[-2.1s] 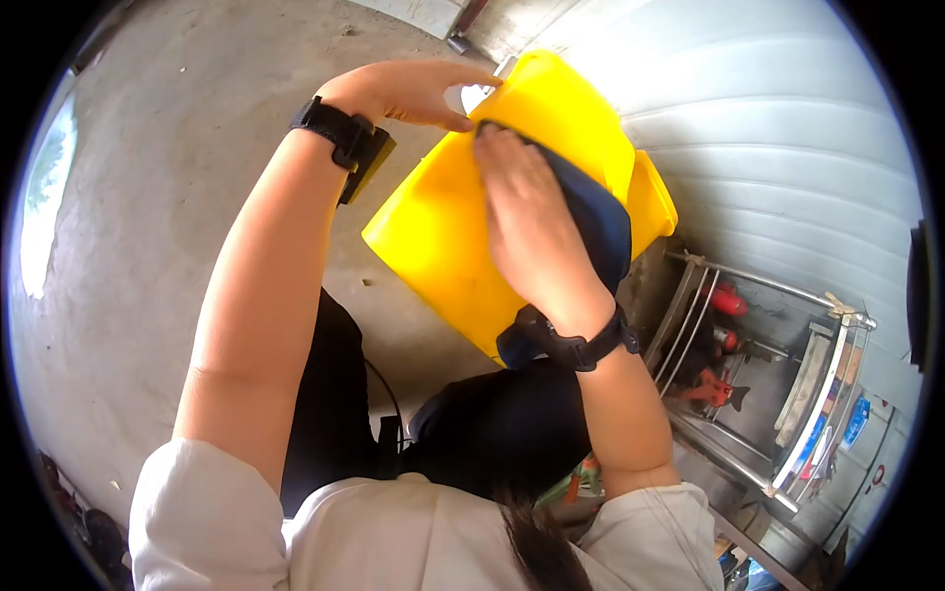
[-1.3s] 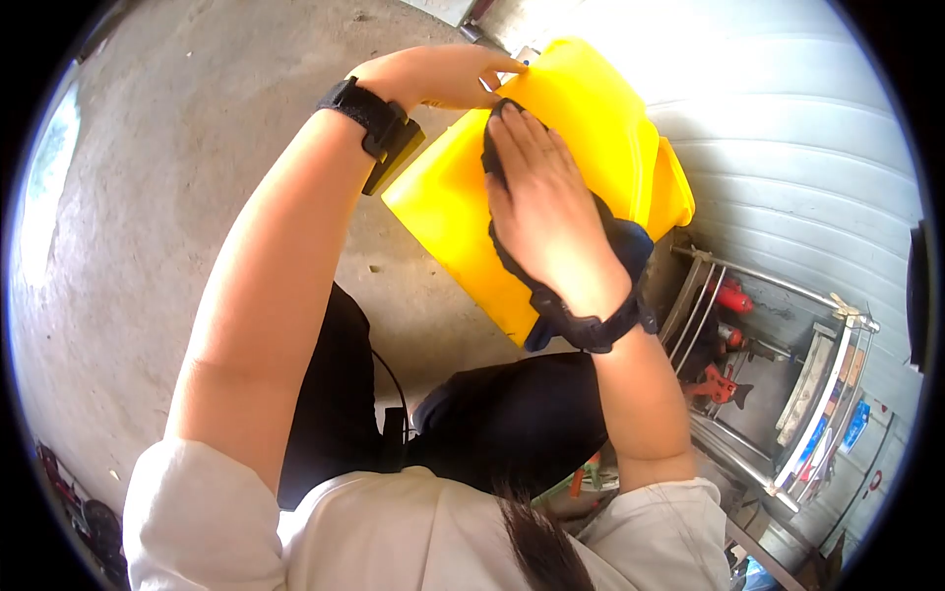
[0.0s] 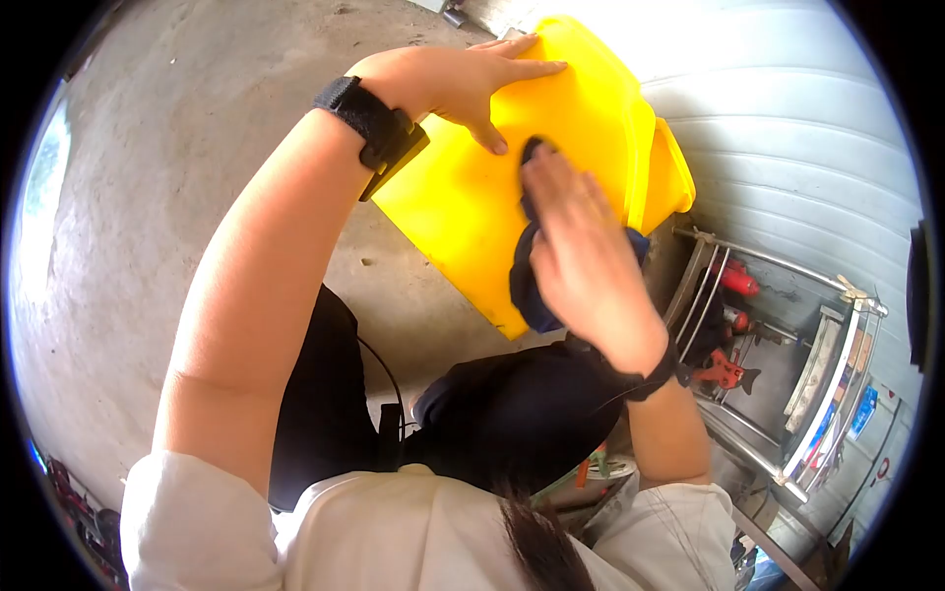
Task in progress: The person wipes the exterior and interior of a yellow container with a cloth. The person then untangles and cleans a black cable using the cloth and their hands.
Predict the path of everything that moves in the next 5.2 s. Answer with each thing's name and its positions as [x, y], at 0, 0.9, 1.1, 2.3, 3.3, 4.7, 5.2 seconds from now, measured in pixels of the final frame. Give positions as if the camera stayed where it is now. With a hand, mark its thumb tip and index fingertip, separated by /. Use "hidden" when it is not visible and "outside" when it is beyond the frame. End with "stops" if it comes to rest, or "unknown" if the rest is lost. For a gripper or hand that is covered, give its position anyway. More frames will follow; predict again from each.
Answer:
yellow plastic container: [524, 170] [548, 183] [552, 184] [551, 184] [548, 180] [553, 179] [567, 211]
dark blue cloth: [546, 259] [662, 242] [664, 247] [629, 278] [595, 258] [685, 262] [641, 304]
left hand: [484, 134]/[562, 67] [512, 142]/[560, 61] [514, 144]/[559, 61] [514, 135]/[559, 62] [514, 138]/[564, 67] [479, 118]/[545, 61] [551, 149]/[616, 80]
right hand: [553, 237]/[534, 173] [616, 264]/[593, 222] [605, 266]/[581, 226] [560, 322]/[532, 301] [502, 288]/[473, 259] [742, 252]/[730, 225] [667, 233]/[668, 218]

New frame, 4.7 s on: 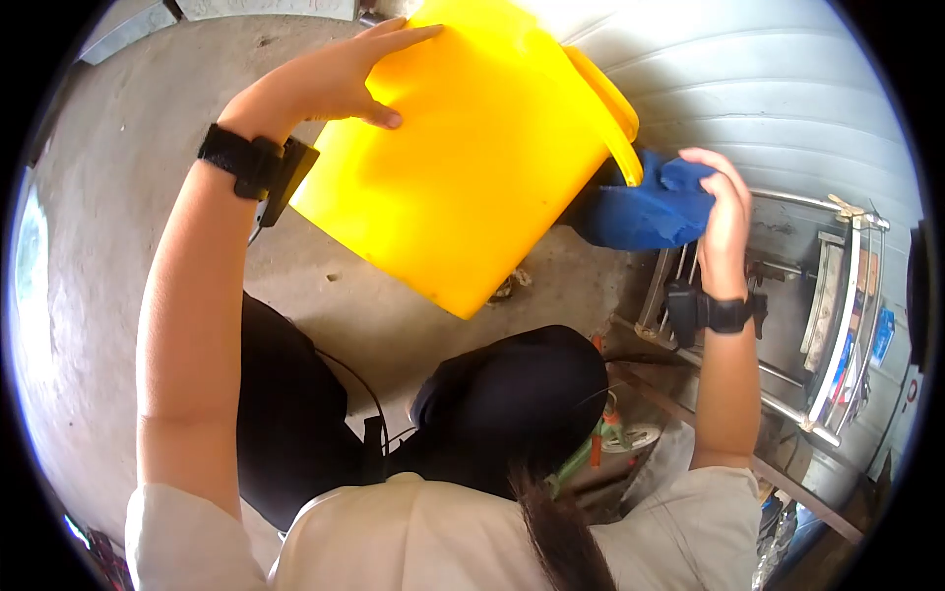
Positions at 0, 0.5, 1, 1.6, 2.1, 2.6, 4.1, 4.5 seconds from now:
yellow plastic container: [470, 151] [472, 177] [562, 162] [538, 168] [517, 192] [511, 174] stops
dark blue cloth: [642, 207] [594, 261] [549, 290] [548, 275] [701, 327] [710, 175] [494, 152] [462, 146]
left hand: [382, 111]/[432, 36] [441, 119]/[489, 27] [500, 148]/[479, 91] [449, 160]/[424, 110] [425, 149]/[438, 81] [626, 266]/[605, 240] [447, 203]/[454, 207] [444, 203]/[457, 204]
right hand: [705, 182]/[684, 154] [604, 176]/[605, 161] [545, 249]/[562, 229] [533, 258]/[543, 224] [811, 270]/[806, 261] [829, 142]/[822, 100] [457, 183]/[478, 143] [456, 180]/[437, 144]

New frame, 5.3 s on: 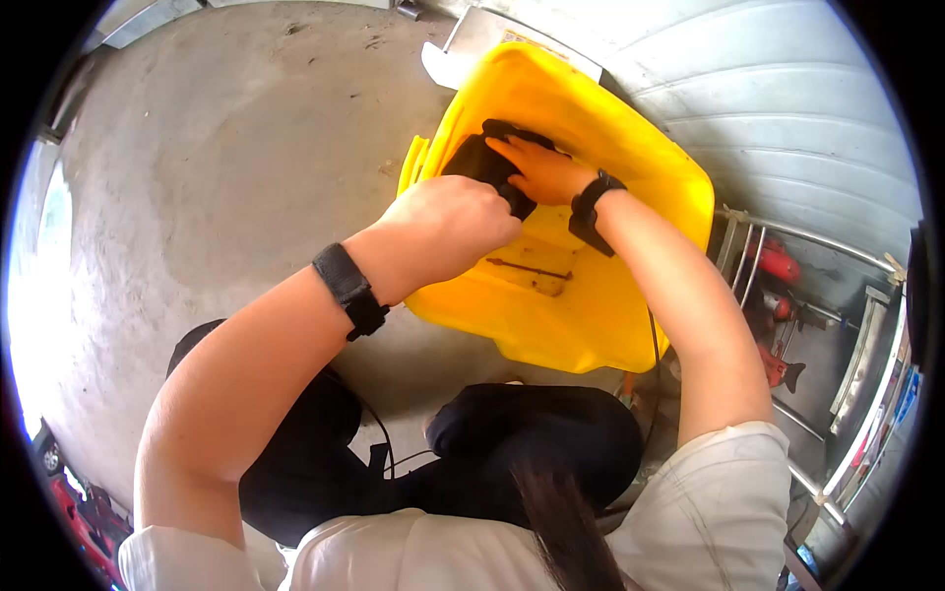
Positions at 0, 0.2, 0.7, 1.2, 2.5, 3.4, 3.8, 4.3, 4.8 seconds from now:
dark blue cloth: [490, 163] [525, 176] [492, 156] [469, 151] [477, 131] [463, 141] [463, 152] [483, 272] [473, 272]
left hand: [476, 234]/[492, 235] [475, 237]/[493, 233] [492, 230]/[508, 231] [497, 222]/[513, 227] [490, 201]/[515, 206] [490, 208]/[513, 212] [472, 229]/[492, 230] [464, 227]/[487, 233] [472, 228]/[497, 231]
right hand: [514, 184]/[495, 142] [546, 223]/[542, 177] [501, 173]/[507, 139] [467, 156]/[465, 127] [452, 174]/[442, 176] [468, 180]/[464, 166] [440, 219]/[435, 215] [462, 249]/[456, 251] [446, 238]/[437, 238]

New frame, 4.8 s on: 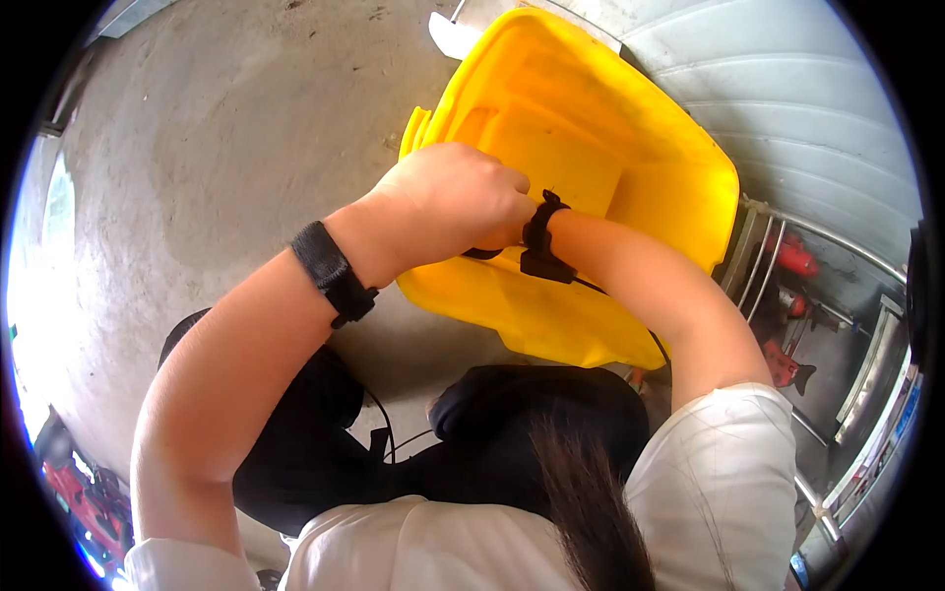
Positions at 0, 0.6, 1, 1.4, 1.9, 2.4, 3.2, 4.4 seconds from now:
dark blue cloth: [481, 253] [537, 242] [545, 244] [503, 247] [558, 246] [577, 238] [554, 261] [533, 240]
left hand: [479, 208]/[506, 212] [500, 196]/[516, 201] [503, 200]/[520, 197] [493, 197]/[517, 195] [495, 205]/[512, 204] [501, 187]/[513, 188] [506, 183]/[517, 184] [506, 164]/[516, 168]
right hand: [453, 216]/[444, 216] [559, 239]/[543, 237] [558, 261]/[543, 243] [526, 254]/[501, 228] [576, 281]/[592, 263] [619, 234]/[620, 193] [547, 263]/[550, 262] [546, 252]/[513, 227]

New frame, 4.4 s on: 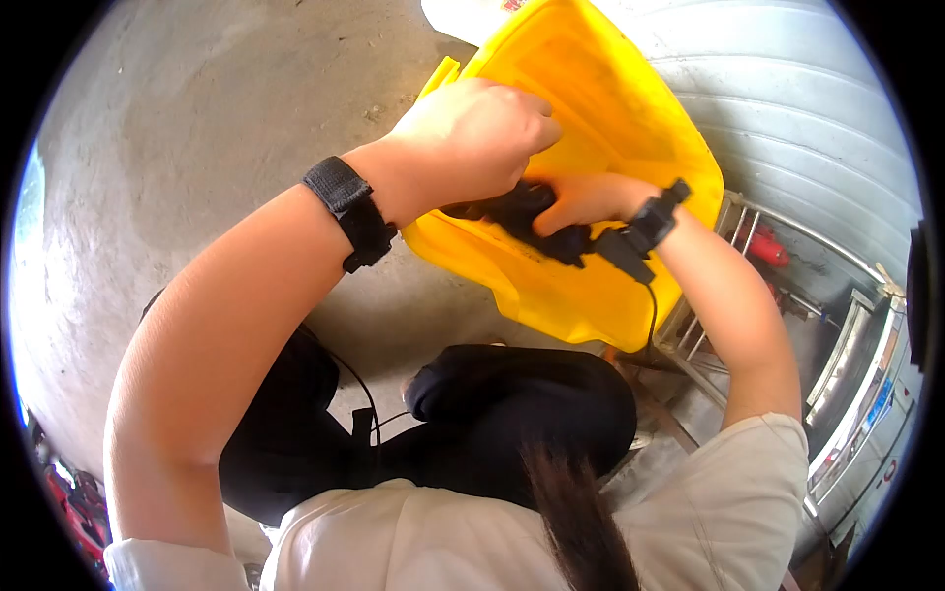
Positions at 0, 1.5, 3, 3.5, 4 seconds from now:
dark blue cloth: [524, 216] [529, 235] [476, 225] [475, 234] [542, 254]
left hand: [509, 139]/[518, 143] [509, 127]/[537, 116] [513, 129]/[520, 127] unknown
right hand: [538, 228]/[503, 202] [552, 254]/[527, 232] [438, 183]/[425, 172] [454, 212]/[445, 201] [540, 261]/[529, 262]

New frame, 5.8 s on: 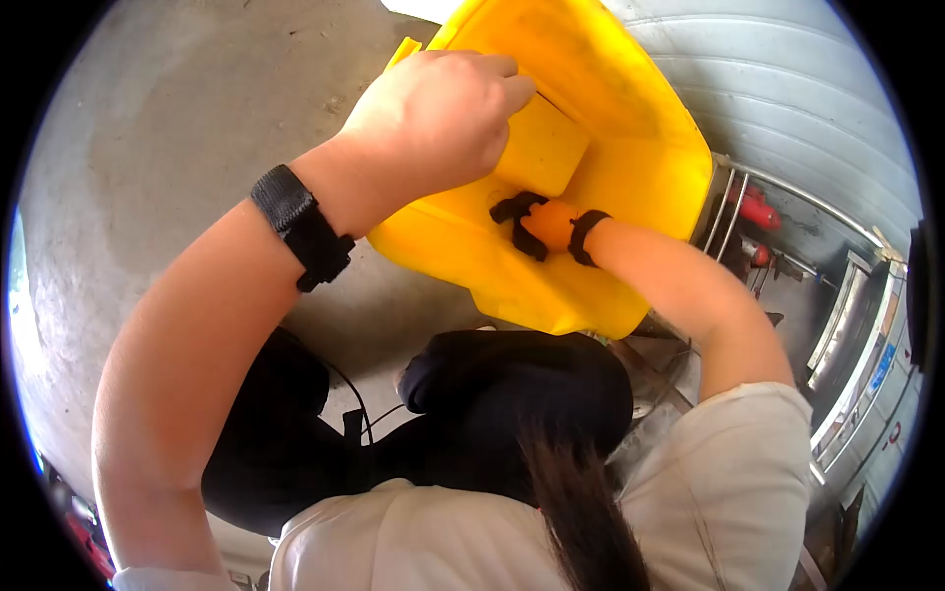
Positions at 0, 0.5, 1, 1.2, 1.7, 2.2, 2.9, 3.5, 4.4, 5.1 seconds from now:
dark blue cloth: [521, 222] [437, 216] [512, 289] [494, 260] [664, 333] [590, 369] [709, 502] hidden hidden hidden
left hand: [482, 106]/[499, 99] [483, 102]/[503, 96] [485, 114]/[505, 105] [487, 115]/[507, 108] [488, 136]/[519, 120] [405, 146]/[498, 133] [638, 555]/[669, 478] unknown
right hand: [535, 240]/[535, 230] [438, 212]/[415, 194] [512, 308]/[490, 282] [494, 273]/[476, 251] [683, 340]/[680, 283] [623, 405]/[641, 358] [726, 526]/[710, 482] unknown

